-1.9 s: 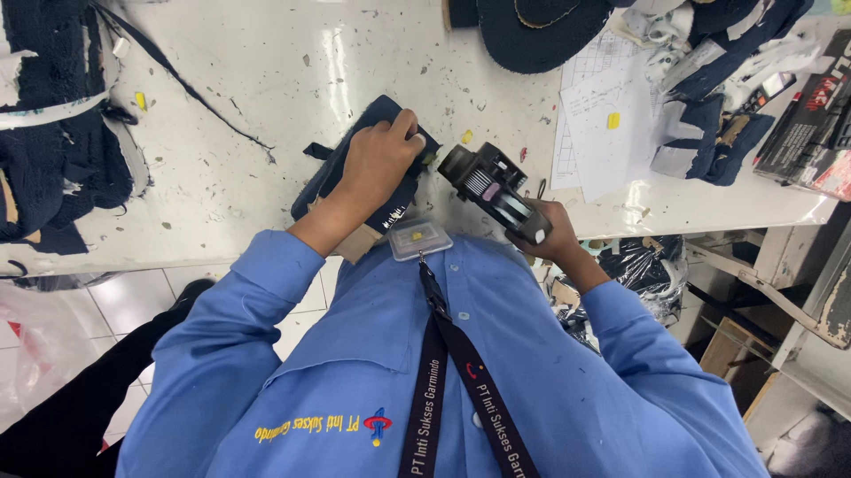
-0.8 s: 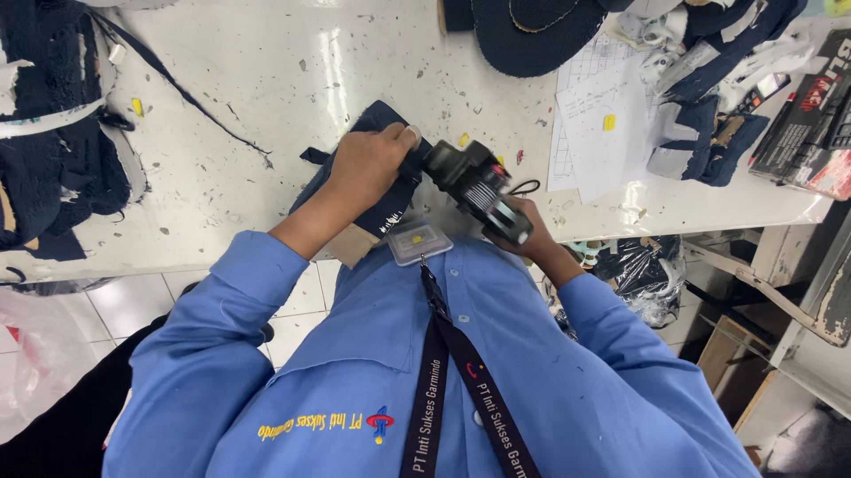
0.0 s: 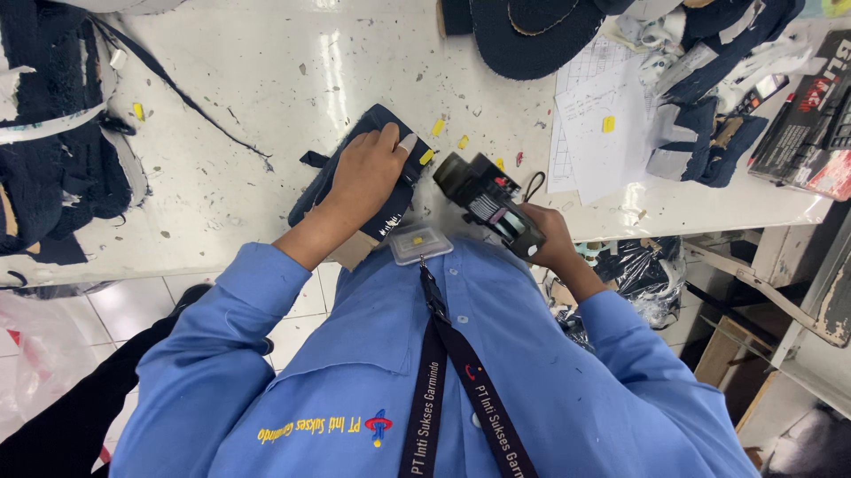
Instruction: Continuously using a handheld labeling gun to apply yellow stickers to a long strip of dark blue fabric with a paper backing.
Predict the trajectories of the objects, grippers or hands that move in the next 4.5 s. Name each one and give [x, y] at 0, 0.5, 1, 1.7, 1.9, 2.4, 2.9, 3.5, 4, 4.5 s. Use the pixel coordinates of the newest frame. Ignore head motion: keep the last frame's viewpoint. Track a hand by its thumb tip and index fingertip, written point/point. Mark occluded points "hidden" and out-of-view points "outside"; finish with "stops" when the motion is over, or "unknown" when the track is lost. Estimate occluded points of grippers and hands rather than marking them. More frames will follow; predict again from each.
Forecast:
black handheld labeling gun: [488, 200] [519, 134] [528, 141] stops
stack of dark blue fabric with paper backing: [362, 179] [364, 183] [366, 183] [371, 186] [376, 187] [372, 184] [373, 186] [362, 208] [412, 216] [425, 216]
small yellow sticker: [437, 126] [437, 126] [442, 127] [462, 152] [453, 161] [432, 160] [434, 162] hidden hidden hidden
left hand: [396, 160]/[396, 164] [393, 167]/[396, 164] [392, 175]/[396, 165] [407, 171]/[405, 176] [412, 164]/[408, 175] [407, 162]/[405, 167] [401, 164]/[413, 156] [394, 233]/[399, 235] [406, 279]/[418, 271] [432, 231]/[434, 209]
right hand: [503, 248]/[507, 223] [493, 175]/[539, 147] [443, 138]/[449, 128] [462, 155]/[474, 136] [458, 162]/[461, 153] [434, 163]/[444, 153] [461, 171]/[462, 172] [398, 201]/[416, 160] [442, 191]/[458, 155] [411, 259]/[400, 245]

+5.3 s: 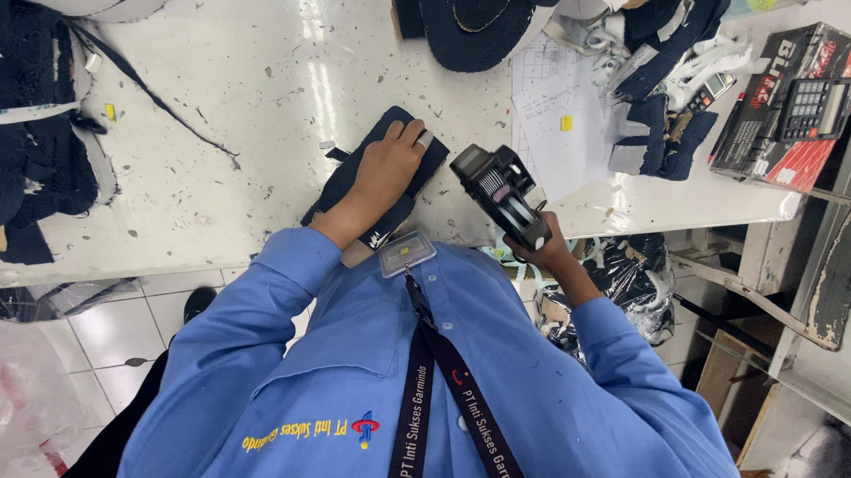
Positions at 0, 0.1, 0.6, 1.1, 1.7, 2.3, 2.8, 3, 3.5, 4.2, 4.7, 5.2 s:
black handheld labeling gun: [500, 194] [492, 194] [490, 190] [477, 185] [477, 185] [498, 186] [482, 187] [489, 190] [489, 194] [496, 195] [488, 191] [486, 195]
left hand: [411, 159]/[414, 157] [412, 158]/[414, 157] [409, 152]/[412, 158] [404, 155]/[408, 152] [401, 141]/[399, 166] [398, 166]/[397, 153] [412, 155]/[406, 156] [409, 166]/[402, 157] [405, 162]/[411, 162] [407, 143]/[410, 162] [404, 149]/[413, 157] [398, 158]/[413, 161]
right hand: [498, 235]/[514, 231] [492, 235]/[507, 233] [504, 233]/[514, 230] [495, 230]/[505, 225] [492, 234]/[494, 220] [504, 237]/[523, 227] [488, 235]/[503, 229] [503, 240]/[522, 237] [494, 233]/[514, 231] [508, 245]/[527, 225] [497, 246]/[514, 217] [500, 245]/[510, 239]

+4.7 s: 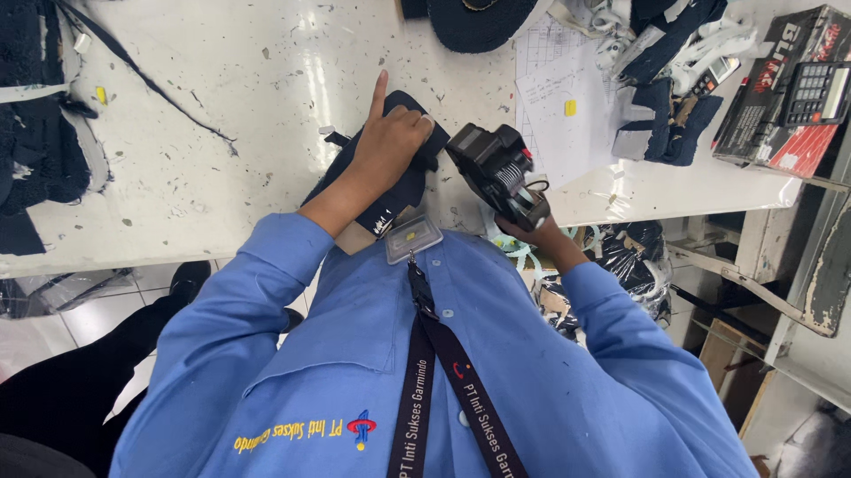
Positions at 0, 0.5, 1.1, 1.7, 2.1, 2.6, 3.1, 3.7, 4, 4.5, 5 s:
right hand: [504, 229]/[522, 199] [508, 228]/[519, 221] [498, 221]/[505, 206] [512, 226]/[528, 203] [503, 225]/[516, 205] [505, 223]/[512, 214] [503, 219]/[515, 213] [514, 217]/[530, 212] [503, 218]/[520, 215] [512, 221]/[526, 214] [490, 219]/[505, 206]

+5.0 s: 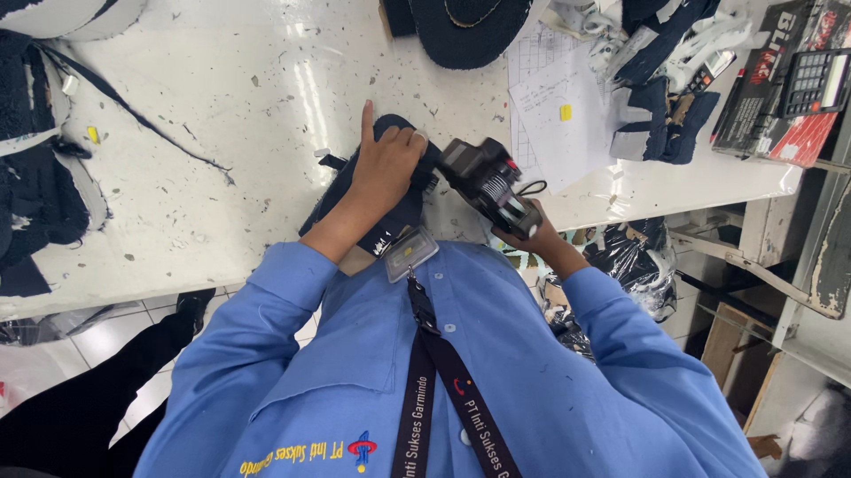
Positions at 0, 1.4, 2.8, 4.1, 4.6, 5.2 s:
black handheld labeling gun: [488, 185] [496, 184] [500, 188] [519, 139] stops
stack of dark blue fabric with paper backing: [375, 190] [377, 197] [380, 185] [388, 187] [386, 205] [384, 196]
small yellow sticker: hidden hidden hidden [433, 170] [482, 183] [435, 163]
left hand: [417, 151]/[424, 155] [409, 173]/[411, 167] [412, 154]/[417, 153] [405, 178]/[418, 172] [404, 193]/[424, 173] [407, 184]/[421, 169]
right hand: [489, 235]/[504, 221] [509, 238]/[521, 233] [515, 238]/[528, 227] [435, 179]/[440, 173] [485, 167]/[487, 164] [440, 162]/[446, 160]

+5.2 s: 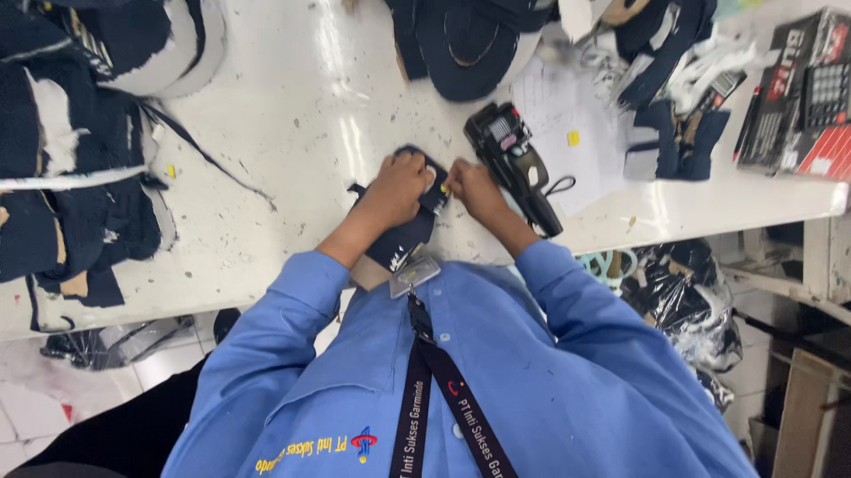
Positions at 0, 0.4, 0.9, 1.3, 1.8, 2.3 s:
black handheld labeling gun: [513, 162] [513, 162] [509, 155] [512, 197] [496, 198] [511, 199]
left hand: [414, 202]/[427, 189] [423, 189]/[426, 184] [428, 185]/[426, 184] [431, 178]/[429, 186] [425, 182]/[430, 179] [428, 172]/[426, 183]
right hand: [449, 187]/[454, 185] [494, 200]/[514, 185] [508, 205]/[526, 198] [527, 241]/[542, 238] [517, 242]/[525, 232] [529, 246]/[546, 244]

